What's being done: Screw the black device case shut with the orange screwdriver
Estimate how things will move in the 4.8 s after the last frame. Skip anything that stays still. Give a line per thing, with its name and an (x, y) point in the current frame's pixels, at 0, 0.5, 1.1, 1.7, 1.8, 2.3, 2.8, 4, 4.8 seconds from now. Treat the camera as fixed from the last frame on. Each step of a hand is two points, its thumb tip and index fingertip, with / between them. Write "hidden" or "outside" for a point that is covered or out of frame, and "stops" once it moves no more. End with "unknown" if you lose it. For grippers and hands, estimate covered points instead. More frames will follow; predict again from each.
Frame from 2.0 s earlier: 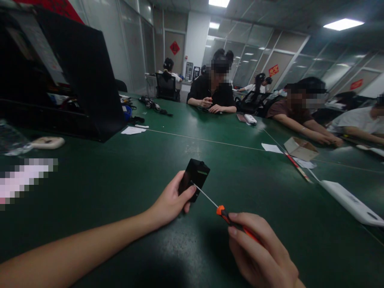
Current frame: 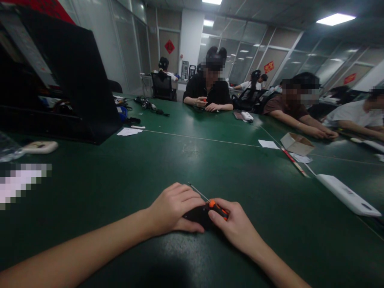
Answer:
orange and black screwdriver: (217, 208) (249, 204) (241, 208) (227, 209) (226, 208) (212, 204) (214, 204) (214, 197) (214, 197)
black device case with circuit board: (197, 214) (190, 202) (190, 205) (191, 203) (191, 203) (194, 212) (192, 210) (193, 207) (205, 200)
flat black case cover: (197, 214) (191, 202) (191, 205) (192, 203) (192, 203) (194, 213) (193, 211) (174, 170) (192, 181)
left hand: (202, 233)/(207, 206) (198, 213)/(198, 193) (197, 214)/(198, 196) (199, 212)/(196, 195) (199, 213)/(196, 195) (200, 229)/(203, 203) (200, 227)/(202, 201) (170, 158)/(182, 161) (192, 193)/(199, 179)
right hand: (209, 208)/(208, 212) (240, 204)/(248, 203) (231, 208)/(242, 209) (219, 205)/(226, 218) (217, 206)/(219, 209) (214, 208)/(207, 199) (215, 208)/(207, 200) (197, 220)/(200, 200) (209, 209)/(213, 188)

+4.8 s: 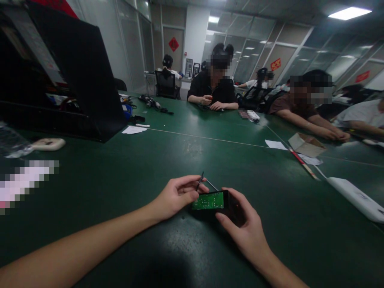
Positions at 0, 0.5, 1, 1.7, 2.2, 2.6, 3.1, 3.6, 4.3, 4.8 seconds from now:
black device case with circuit board: (212, 202) (210, 209) (210, 210) (215, 207) (213, 201) (207, 203) (207, 201) (198, 190) stops
flat black case cover: (199, 182) (209, 208) (210, 210) (215, 207) (213, 201) (208, 204) (207, 202) (197, 195) stops
left hand: (201, 194)/(206, 180) (215, 227)/(217, 196) (214, 227)/(217, 189) (203, 190)/(211, 193) (208, 210)/(208, 182) (208, 204)/(205, 176) (209, 205)/(208, 182) (207, 200)/(206, 186) (207, 205)/(211, 187) (205, 202)/(207, 188)
right hand: (217, 212)/(221, 190) (215, 220)/(219, 194) (223, 210)/(218, 192) (231, 204)/(223, 195) (223, 207)/(216, 191) (215, 221)/(207, 191) (212, 220)/(205, 193) (196, 210)/(203, 187) (197, 212)/(203, 189) (196, 212)/(204, 190)

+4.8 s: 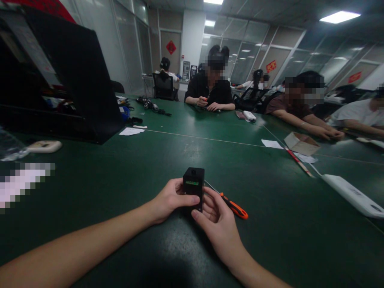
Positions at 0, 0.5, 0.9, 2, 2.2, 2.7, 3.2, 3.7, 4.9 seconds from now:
orange and black screwdriver: (227, 201) (227, 201) (227, 201) (227, 201) (227, 201) (227, 201) (227, 201) (229, 200) (243, 213)
black device case with circuit board: (193, 189) (195, 190) (195, 192) (196, 190) (196, 192) (199, 190) (199, 187) (193, 179) (187, 180)
flat black case cover: (193, 194) (194, 196) (194, 198) (195, 195) (194, 198) (199, 195) (200, 188) (193, 179) (190, 180)
left hand: (200, 200)/(202, 187) (201, 204)/(206, 186) (202, 207)/(207, 189) (204, 202)/(205, 186) (203, 205)/(207, 188) (206, 216)/(208, 191) (204, 212)/(210, 198) (198, 190)/(198, 186) (198, 196)/(192, 187)
right hand: (192, 210)/(200, 189) (192, 212)/(202, 191) (190, 215)/(201, 192) (193, 211)/(203, 190) (191, 214)/(201, 191) (196, 211)/(203, 189) (200, 206)/(202, 184) (230, 200)/(226, 194) (247, 213)/(252, 211)

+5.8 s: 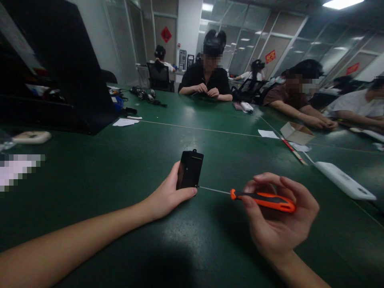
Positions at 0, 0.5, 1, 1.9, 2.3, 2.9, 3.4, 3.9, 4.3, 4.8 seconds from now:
orange and black screwdriver: (246, 198) (261, 199) (258, 188) (220, 154) (234, 150) (230, 155) (233, 149) (233, 146) (233, 145) (224, 165)
black device case with circuit board: (190, 172) (199, 193) (197, 190) (192, 175) (191, 174) (193, 177) stops
flat black case cover: (191, 173) (202, 195) (200, 191) (192, 175) (192, 174) (194, 178) (195, 179) (197, 179) stops
left hand: (198, 189)/(193, 165) (205, 213)/(188, 168) (204, 210)/(188, 168) (191, 174)/(188, 158) (190, 174)/(184, 158) (194, 179)/(185, 159) (195, 180)/(186, 159) (198, 184)/(186, 159) (199, 186)/(186, 159) (200, 187)/(189, 159)
right hand: (243, 195)/(284, 178) (240, 199)/(309, 176) (242, 197)/(300, 162) (214, 169)/(221, 123) (217, 165)/(270, 106) (211, 165)/(270, 130) (216, 157)/(265, 116) (217, 151)/(256, 116) (218, 149)/(254, 115) (216, 176)/(243, 152)

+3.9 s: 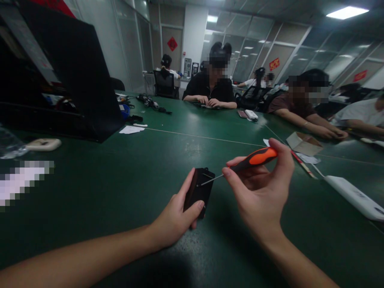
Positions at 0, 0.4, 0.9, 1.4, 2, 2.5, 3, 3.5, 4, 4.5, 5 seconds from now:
orange and black screwdriver: (241, 166) (241, 166) (234, 192) (231, 175) (229, 184) (239, 184) (238, 185) (234, 189) (237, 191) (235, 186) (238, 197)
left hand: (203, 201)/(191, 171) (204, 203)/(191, 171) (205, 203)/(194, 172) (202, 199)/(190, 171) (203, 200)/(191, 171) (205, 205)/(194, 172) (206, 204)/(203, 185) (206, 202)/(203, 196) (206, 199)/(203, 192) (203, 200)/(200, 189) (205, 200)/(204, 186)
right hand: (224, 169)/(266, 138) (225, 168)/(263, 137) (224, 198)/(258, 191) (224, 187)/(247, 166) (219, 190)/(248, 173) (227, 188)/(282, 160) (225, 184)/(282, 162) (223, 190)/(276, 178) (220, 193)/(266, 178) (226, 189)/(264, 174) (225, 200)/(232, 180)

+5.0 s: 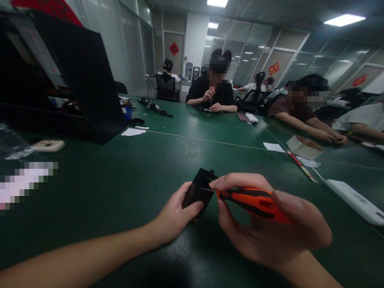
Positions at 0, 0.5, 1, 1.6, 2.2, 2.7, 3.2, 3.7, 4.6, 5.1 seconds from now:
orange and black screwdriver: (235, 198) (238, 186) (214, 211) (223, 209) (221, 212) (222, 211) (216, 215) (234, 202) (239, 205) (251, 209)
black device case with circuit board: (200, 192) (194, 184) (193, 183) (192, 193) (194, 193) (194, 192) (192, 197) (207, 199) (193, 206) (194, 211)
flat black case cover: (202, 194) (195, 185) (194, 184) (189, 197) (191, 198) (191, 196) (190, 201) (206, 200) (193, 207) (195, 211)
left hand: (204, 202)/(204, 188) (196, 188)/(198, 182) (195, 186)/(197, 181) (199, 204)/(197, 191) (201, 202)/(201, 190) (200, 201)/(202, 190) (200, 203)/(202, 192) (199, 199)/(191, 169) (201, 219)/(205, 196) (204, 223)/(205, 200)
right hand: (223, 201)/(230, 181) (233, 191)/(255, 185) (202, 209)/(200, 200) (202, 214)/(205, 201) (199, 215)/(201, 205) (200, 215)/(201, 205) (198, 221)/(198, 210) (218, 198)/(216, 191) (224, 202)/(229, 208) (235, 203)/(251, 209)

